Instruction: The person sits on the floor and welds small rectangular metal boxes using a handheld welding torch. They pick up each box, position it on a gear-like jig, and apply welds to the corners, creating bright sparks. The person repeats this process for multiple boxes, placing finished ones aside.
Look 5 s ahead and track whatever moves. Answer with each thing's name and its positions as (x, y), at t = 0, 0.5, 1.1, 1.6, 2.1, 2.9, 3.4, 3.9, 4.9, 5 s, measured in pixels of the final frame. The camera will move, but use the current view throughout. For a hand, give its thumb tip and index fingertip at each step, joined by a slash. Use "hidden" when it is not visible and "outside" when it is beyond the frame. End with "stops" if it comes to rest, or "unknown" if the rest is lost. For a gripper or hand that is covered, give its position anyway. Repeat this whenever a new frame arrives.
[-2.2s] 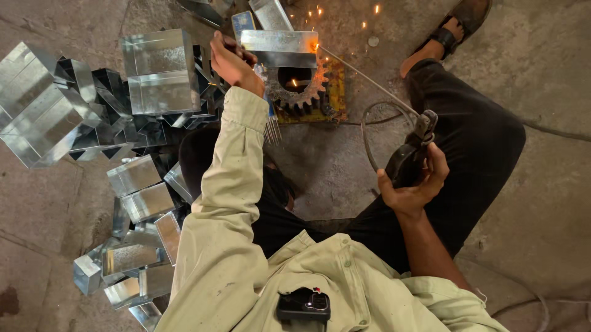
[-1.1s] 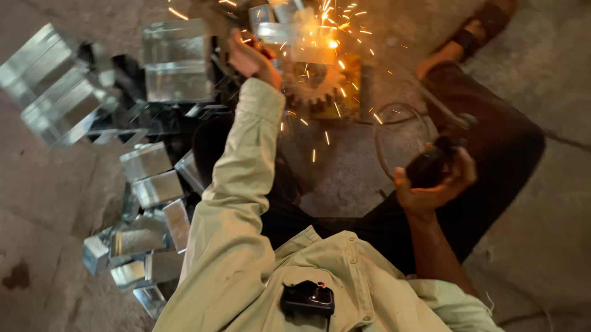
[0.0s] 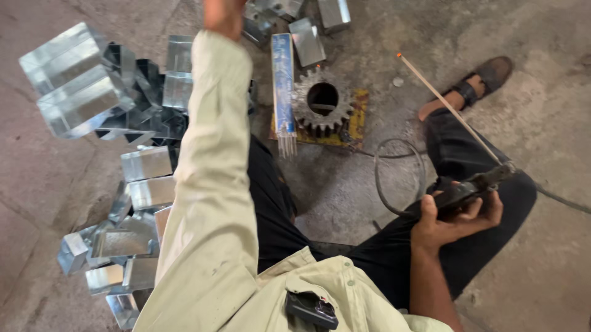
black welding torch with electrode: (464, 192) (440, 180) (437, 179) (442, 189) (444, 188) (425, 190) (437, 192) (434, 188) (441, 190) (440, 188)
small rectangular metal box: (327, 50) (335, 32) stops
small rectangular metal box: (194, 177) (191, 182) (186, 183) (124, 112) (321, 86) stops
left hand: outside (216, 195)/(196, 189) (202, 190)/(201, 186) (132, 110)/(125, 94) (306, 79)/(317, 72) (304, 50)/(305, 40) (297, 49)/(298, 38) stops
right hand: (428, 192)/(489, 198) (404, 189)/(463, 185) (401, 189)/(458, 180) (409, 193)/(469, 187) (406, 192)/(469, 190) (392, 200)/(448, 187) (401, 200)/(461, 190) (400, 198)/(457, 185) (406, 198)/(465, 188) (405, 198)/(463, 189)

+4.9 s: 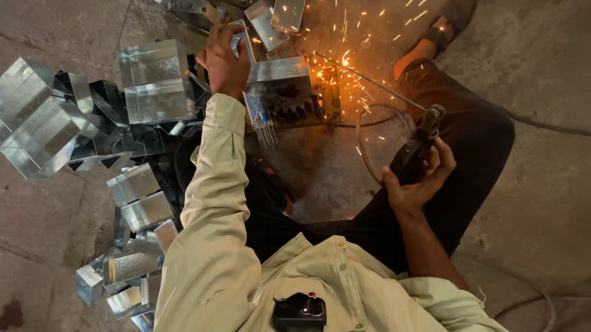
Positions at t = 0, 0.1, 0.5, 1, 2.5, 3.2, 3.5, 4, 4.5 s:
black welding torch with electrode: (416, 149) (414, 148) (410, 148) (407, 152) (409, 151) (390, 149) (394, 148) (389, 148) (389, 147)
small rectangular metal box: (280, 75) (280, 75) (280, 75) (280, 75) (270, 50) stops
left hand: (244, 40)/(241, 31) (244, 40)/(242, 30) (245, 42)/(243, 32) (245, 40)/(244, 30) (268, 51)/(275, 53) (272, 51)/(278, 58) (274, 49)/(279, 57) (270, 49)/(274, 57) (268, 51)/(271, 55)
right hand: (384, 166)/(438, 142) (383, 166)/(436, 143) (381, 166)/(432, 139) (380, 167)/(431, 140) (377, 164)/(433, 141) (362, 163)/(407, 137) (365, 166)/(396, 140) (361, 162)/(408, 137) (360, 164)/(405, 138)

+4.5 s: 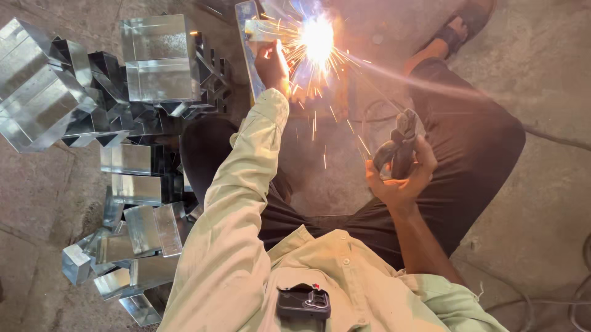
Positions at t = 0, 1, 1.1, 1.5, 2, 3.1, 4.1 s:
black welding torch with electrode: (399, 148) (403, 147) (402, 147) (406, 151) (419, 150) (421, 139) (396, 149)
small rectangular metal box: (282, 36) (287, 37) (286, 37) (286, 42) (286, 48) (299, 54) (289, 54)
left hand: (276, 40)/(279, 44) (266, 42)/(280, 48) (266, 42)/(280, 47) (267, 40)/(280, 47) (283, 36)/(287, 37) (295, 70)/(290, 43) (249, 34)/(243, 17)
right hand: (368, 163)/(417, 140) (372, 162)/(422, 137) (372, 162)/(422, 137) (373, 161)/(427, 138) (384, 160)/(445, 143) (386, 146)/(423, 132) (368, 157)/(398, 141)

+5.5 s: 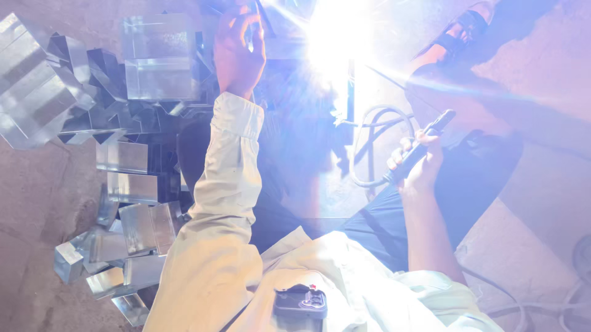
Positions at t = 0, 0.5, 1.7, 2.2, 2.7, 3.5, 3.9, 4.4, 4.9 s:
black welding torch with electrode: (417, 148) (397, 153) (396, 150) (409, 150) (398, 152) (398, 151) (400, 145) (400, 145) (408, 144)
small rectangular metal box: (295, 51) (295, 51) hidden (299, 52) (286, 38) (294, 31) (293, 33) stops
left hand: (258, 30)/(255, 20) (259, 28)/(255, 17) (259, 24)/(253, 10) (301, 68)/(292, 25) (283, 35)/(285, 40) (290, 34)/(290, 41) (288, 34)/(288, 45) (288, 36)/(287, 47) (284, 37)/(283, 45)
right hand: (425, 134)/(419, 137) (370, 156)/(401, 142) (369, 157)/(398, 143) (377, 154)/(409, 143) (368, 156)/(402, 142) (373, 155)/(402, 139) (372, 150)/(401, 139) (373, 151)/(400, 138) (378, 151)/(408, 139)

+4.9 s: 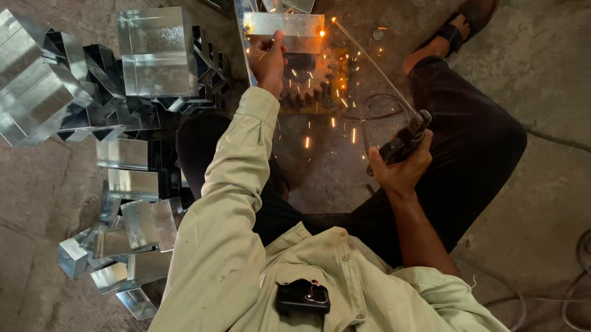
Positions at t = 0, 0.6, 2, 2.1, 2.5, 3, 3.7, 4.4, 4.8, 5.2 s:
black welding torch with electrode: (403, 141) (404, 143) (366, 152) (368, 153) (369, 149) (371, 154) (376, 151) (394, 163) (398, 161) (393, 160)
small rectangular metal box: (284, 31) (284, 34) (334, 10) stops
small rectangular metal box: (165, 225) (165, 225) (165, 225) (165, 225) (165, 225) (161, 236) (179, 244) (101, 90) (273, 50) (289, 55)
left hand: (279, 32)/(278, 41) (279, 35)/(283, 40) (202, 206)/(187, 201) (215, 204)/(200, 197) (215, 216)/(205, 208) (169, 246)/(140, 249) (177, 251)/(166, 255) (110, 146)/(58, 125) (252, 55)/(260, 35) (266, 59)/(278, 32)
right hand: (372, 148)/(402, 136) (372, 147)/(407, 130) (341, 166)/(375, 135) (340, 161)/(381, 131) (346, 161)/(391, 130) (350, 163)/(385, 132) (356, 158)/(381, 138) (370, 164)/(395, 149) (369, 163)/(396, 154) (364, 163)/(394, 155)

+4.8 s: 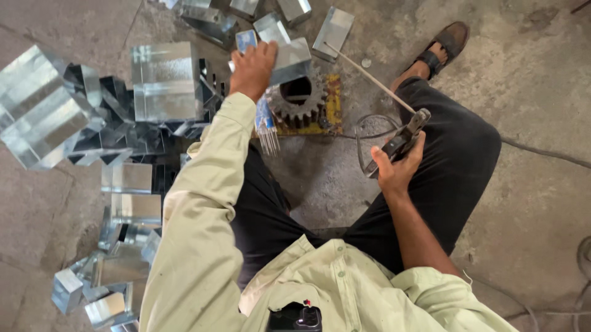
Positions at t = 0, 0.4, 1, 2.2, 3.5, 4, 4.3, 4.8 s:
small rectangular metal box: (279, 63) (295, 64) (288, 64) (287, 61) stops
left hand: (263, 61)/(271, 43) (275, 65)/(287, 40) (282, 104)/(284, 76) (282, 106)/(283, 101) (287, 67)/(284, 39) (286, 77)/(303, 56) (271, 73)/(300, 55) (283, 74)/(284, 56)

